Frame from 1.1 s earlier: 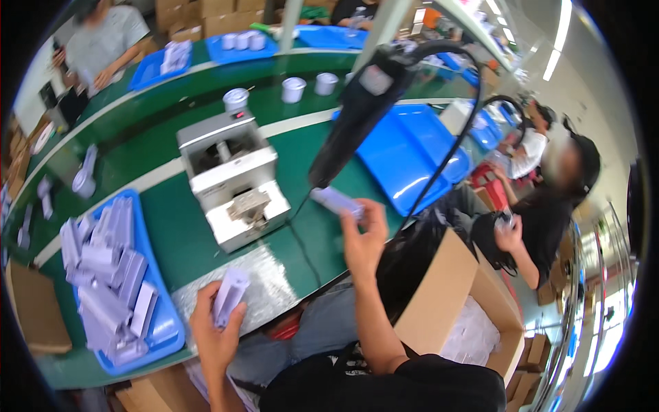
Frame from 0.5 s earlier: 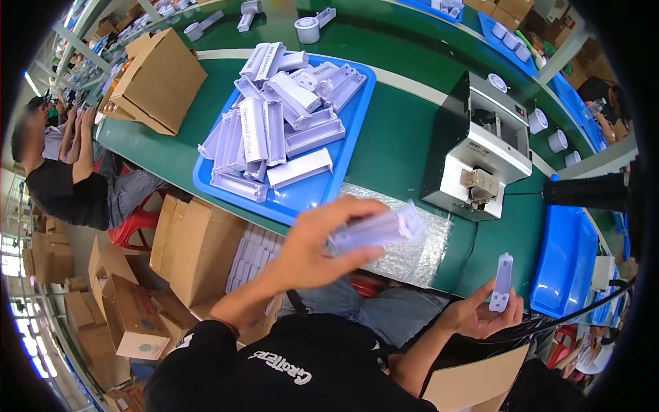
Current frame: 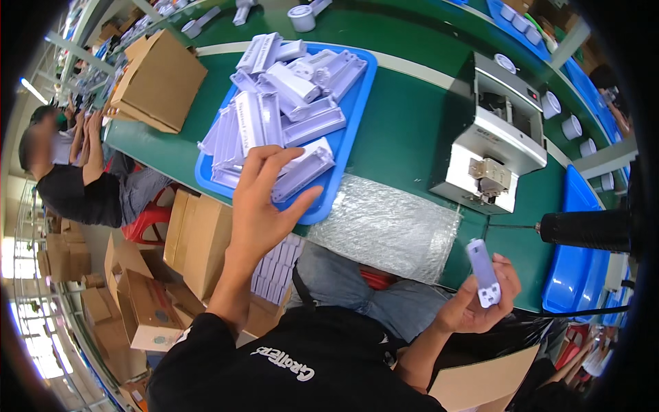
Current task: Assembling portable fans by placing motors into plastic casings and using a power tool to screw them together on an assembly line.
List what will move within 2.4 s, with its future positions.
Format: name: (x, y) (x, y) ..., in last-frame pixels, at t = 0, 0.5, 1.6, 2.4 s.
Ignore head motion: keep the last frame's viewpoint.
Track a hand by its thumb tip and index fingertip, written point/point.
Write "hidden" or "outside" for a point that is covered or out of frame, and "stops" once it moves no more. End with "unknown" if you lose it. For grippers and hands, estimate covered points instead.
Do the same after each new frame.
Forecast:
lavender plastic fan handle casing: (483, 273) (474, 264) (469, 270) (488, 244)
round lavender motor housing with wires: (504, 65) (504, 65) (473, 55) (411, 223)
left hand: (313, 189)/(302, 153) (432, 48)/(429, 43) (472, 63)/(476, 45) (409, 249)/(422, 231)
right hand: (470, 276)/(500, 272) (457, 253)/(474, 250) (451, 257)/(475, 254) (480, 251)/(515, 222)

